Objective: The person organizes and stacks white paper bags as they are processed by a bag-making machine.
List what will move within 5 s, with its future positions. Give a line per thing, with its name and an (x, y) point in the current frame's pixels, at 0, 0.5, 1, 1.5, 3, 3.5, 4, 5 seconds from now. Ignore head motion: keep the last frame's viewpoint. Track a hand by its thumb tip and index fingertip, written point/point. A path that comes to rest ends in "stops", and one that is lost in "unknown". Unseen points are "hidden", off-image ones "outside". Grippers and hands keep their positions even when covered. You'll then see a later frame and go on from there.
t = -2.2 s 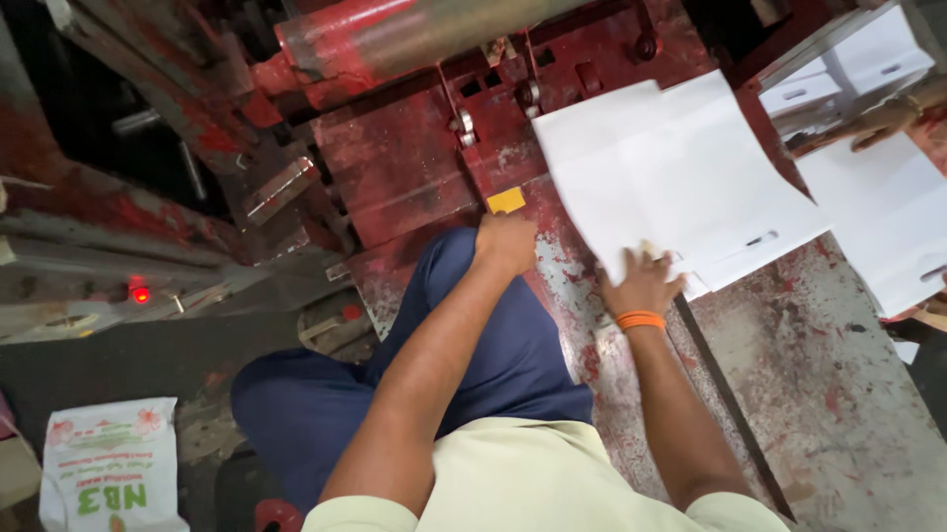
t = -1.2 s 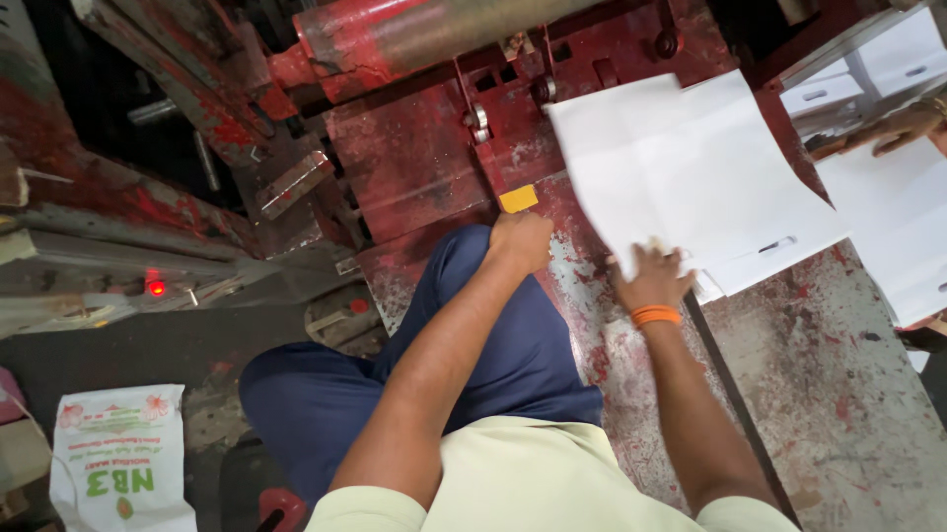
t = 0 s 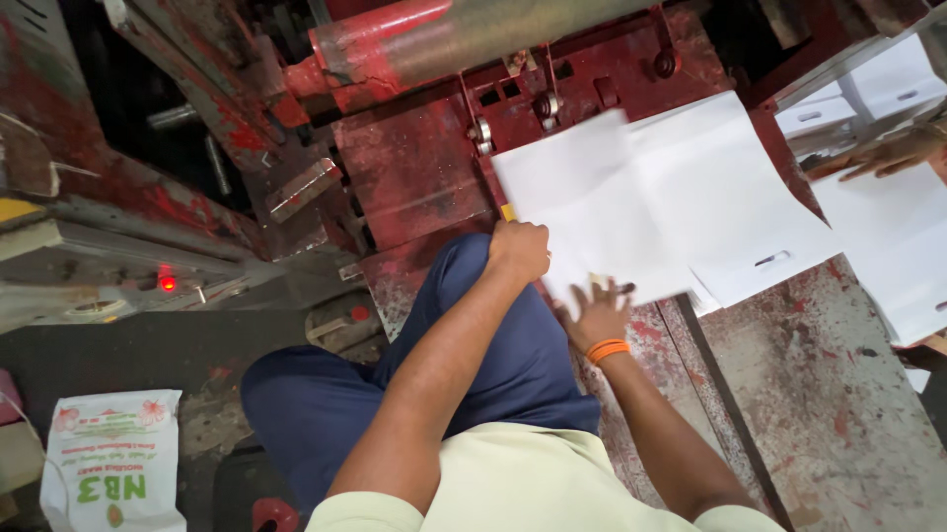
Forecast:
white paper bag: (589, 216) (540, 151) hidden hidden hidden hidden hidden hidden
white paper bag: (725, 195) (725, 195) (593, 210) (546, 173) hidden hidden hidden hidden
white paper bag: hidden hidden hidden hidden (620, 200) (547, 172) hidden hidden
white paper bag: hidden hidden hidden hidden (728, 193) (728, 193) (617, 202) hidden
white paper bag: hidden hidden hidden hidden hidden hidden (731, 193) (646, 187)
right hand: (568, 307)/(580, 284) (612, 253)/(633, 228) (564, 298)/(587, 280) (597, 252)/(625, 225) (593, 278)/(615, 262) (563, 264)/(568, 245) (591, 281)/(616, 263) (611, 275)/(632, 260)

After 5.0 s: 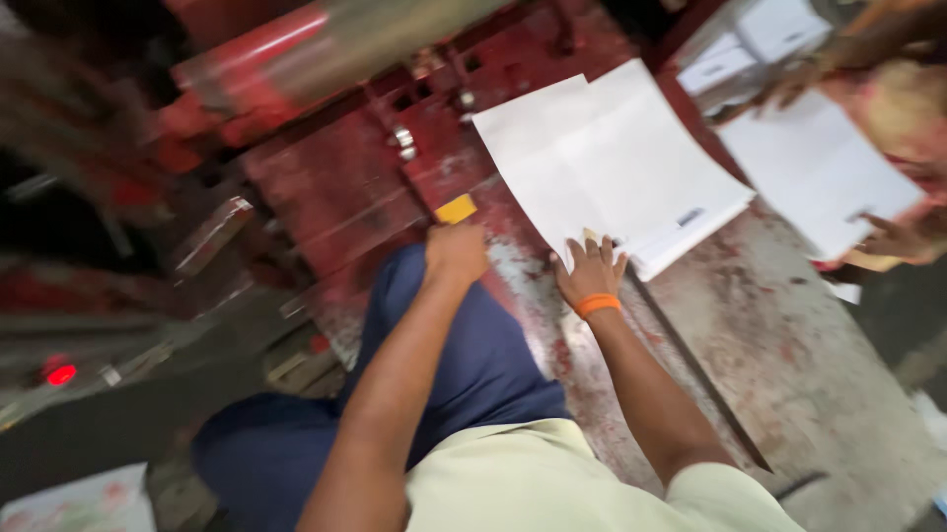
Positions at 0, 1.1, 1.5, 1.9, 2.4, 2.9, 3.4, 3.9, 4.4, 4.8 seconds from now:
white paper bag: (658, 163) (541, 184) (472, 170) hidden hidden hidden hidden hidden hidden hidden
white paper bag: hidden hidden (637, 164) (630, 155) (487, 192) (428, 107) hidden hidden hidden hidden
white paper bag: hidden hidden hidden hidden (634, 157) (634, 148) (520, 190) (435, 130) hidden hidden
white paper bag: hidden hidden hidden hidden hidden hidden (670, 153) (633, 147) (497, 199) (466, 174)
left hand: (475, 250)/(471, 248) (481, 252)/(472, 247) (478, 253)/(460, 234) (473, 256)/(471, 252) (479, 248)/(466, 227) (474, 248)/(463, 238) (505, 246)/(496, 200) (472, 256)/(470, 255) (485, 249)/(474, 244) (470, 249)/(460, 238)
right hand: (552, 260)/(569, 241) (526, 268)/(543, 250) (483, 271)/(487, 235) (586, 234)/(611, 192) (482, 284)/(486, 253) (585, 203)/(631, 171) (503, 269)/(512, 239) (580, 226)/(619, 183) (496, 291)/(508, 266) (525, 238)/(544, 200)

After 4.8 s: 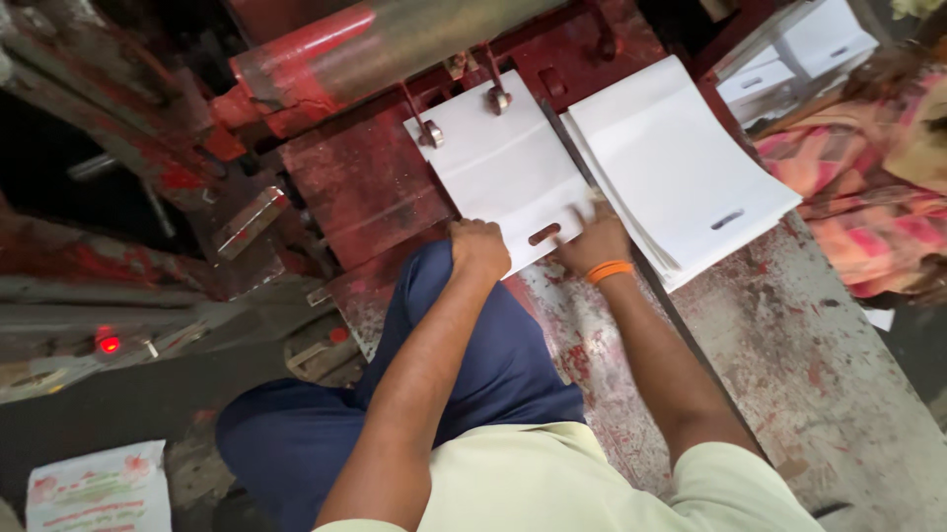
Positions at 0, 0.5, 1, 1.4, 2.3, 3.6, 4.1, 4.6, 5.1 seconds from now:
white paper bag: (678, 163) (566, 179) (509, 173) hidden hidden hidden hidden hidden hidden
white paper bag: hidden (685, 164) (685, 164) (615, 168) (458, 91) hidden hidden hidden hidden
white paper bag: hidden hidden hidden (705, 159) (674, 156) hidden hidden hidden hidden
white paper bag: hidden hidden hidden hidden hidden (588, 178) (504, 169) hidden hidden
white paper bag: hidden hidden hidden hidden hidden (689, 163) (689, 163) (605, 174) (505, 166)
right hand: (552, 238)/(574, 201) (554, 268)/(575, 250) (533, 253)/(539, 234) (583, 246)/(610, 225) (617, 242)/(667, 199) (560, 259)/(584, 239) (515, 254)/(522, 219) (576, 248)/(601, 231) (505, 260)/(515, 222)

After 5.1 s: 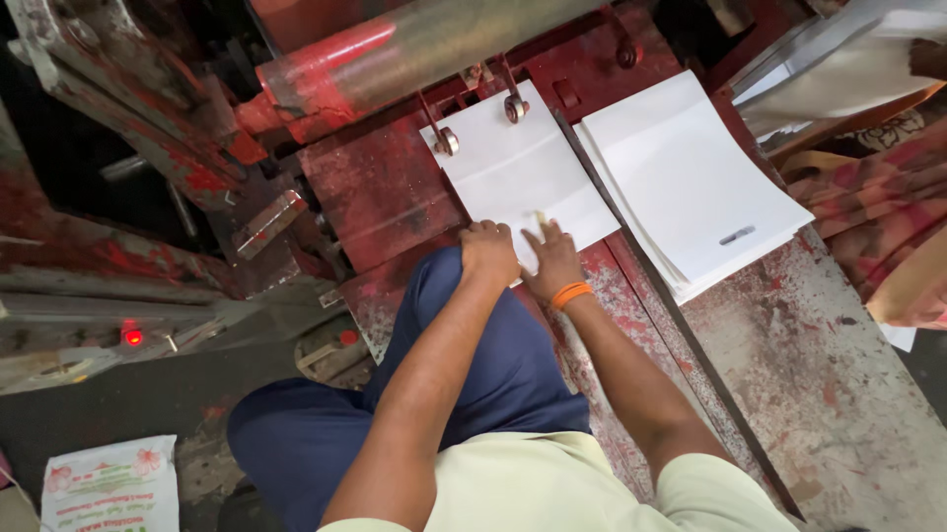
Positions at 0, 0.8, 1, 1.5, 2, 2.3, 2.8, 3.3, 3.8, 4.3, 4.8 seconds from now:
white paper bag: (692, 174) (538, 210) (523, 179) hidden hidden hidden hidden hidden hidden hidden hidden
white paper bag: hidden (691, 174) (691, 174) (637, 179) (521, 180) (492, 138) hidden hidden hidden hidden hidden
white paper bag: hidden hidden hidden (715, 174) (715, 174) (690, 170) (559, 207) (498, 142) hidden hidden hidden
white paper bag: hidden hidden hidden hidden hidden hidden (688, 173) (688, 173) (553, 209) (511, 165) hidden
white paper bag: hidden hidden hidden hidden hidden hidden hidden hidden hidden (710, 175) (573, 218)
left hand: (509, 262)/(496, 231) (520, 254)/(508, 247) (511, 255)/(500, 236) (515, 260)/(510, 257) (510, 256)/(499, 232) (508, 260)/(507, 257) (520, 253)/(508, 239) (508, 258)/(507, 255) (523, 253)/(511, 243) (507, 266)/(504, 261) (521, 254)/(511, 243)
right hand: (516, 269)/(526, 232) (524, 304)/(537, 277) (516, 279)/(523, 245) (606, 255)/(633, 233) (514, 277)/(523, 241) (611, 234)/(654, 206) (533, 302)/(545, 278) (594, 234)/(630, 216) (537, 299)/(550, 277) (582, 236)/(619, 192) (548, 284)/(566, 263)

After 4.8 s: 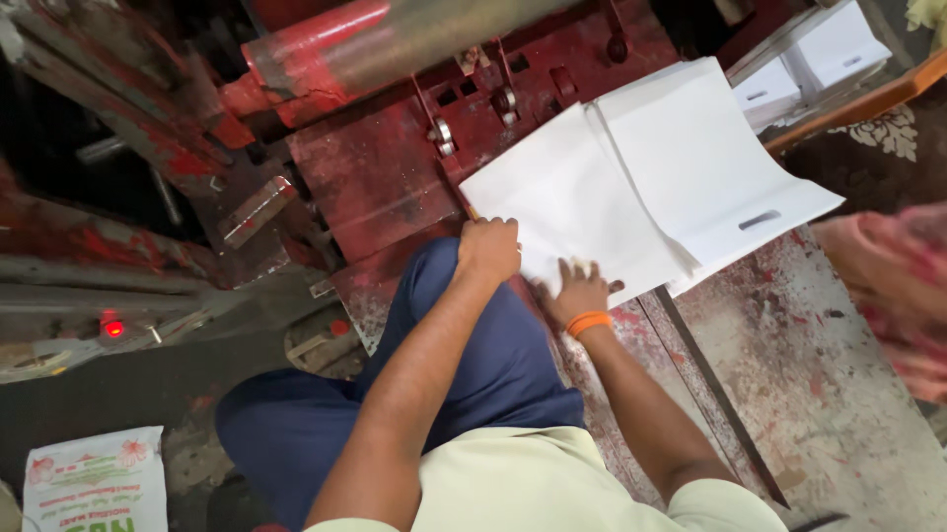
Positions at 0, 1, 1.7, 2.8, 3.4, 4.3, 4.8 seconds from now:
white paper bag: (703, 166) (587, 193) (481, 112) hidden hidden hidden hidden
white paper bag: hidden (709, 167) (706, 164) (471, 91) hidden hidden hidden
white paper bag: hidden hidden hidden (703, 160) (517, 178) hidden hidden
white paper bag: hidden hidden hidden hidden (702, 166) (533, 200) (484, 118)
right hand: (543, 277)/(562, 255) (563, 276)/(581, 251) (638, 251)/(680, 204) (649, 238)/(689, 202) (506, 272)/(517, 238) (516, 290)/(527, 265) (645, 241)/(691, 203)

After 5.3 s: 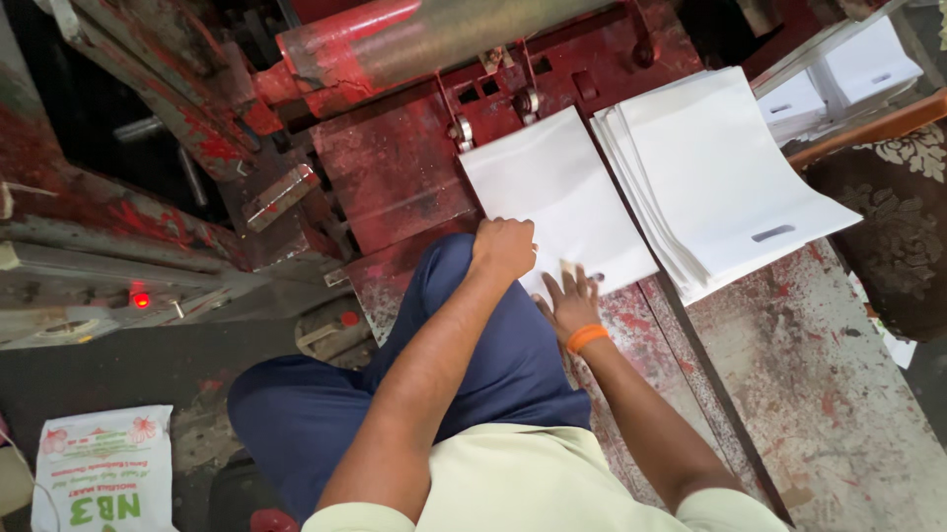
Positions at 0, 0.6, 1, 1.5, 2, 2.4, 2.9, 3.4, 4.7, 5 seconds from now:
white paper bag: (556, 207) (498, 96) hidden hidden hidden hidden hidden hidden hidden hidden
white paper bag: (722, 171) (721, 169) (574, 214) (520, 147) hidden hidden hidden hidden hidden hidden
white paper bag: hidden hidden (724, 173) (724, 173) (571, 210) (532, 173) hidden hidden hidden hidden
white paper bag: hidden hidden hidden hidden (722, 171) (722, 171) (630, 181) (535, 166) hidden hidden
white paper bag: hidden hidden hidden hidden hidden hidden hidden hidden (717, 169) (637, 182)
left hand: (533, 246)/(523, 238) (523, 251)/(521, 249) (536, 251)/(524, 244) (520, 252)/(512, 242) (532, 243)/(532, 195) (517, 246)/(512, 201) (536, 243)/(535, 205) (524, 247)/(510, 191) (525, 275)/(518, 258) (540, 241)/(537, 189)
right hand: (533, 297)/(544, 271) (651, 246)/(710, 214) (543, 299)/(564, 275) (613, 224)/(645, 193) (552, 293)/(574, 271) (539, 247)/(551, 212) (601, 257)/(628, 240) (532, 256)/(542, 218) (649, 226)/(696, 195) (611, 257)/(634, 247)

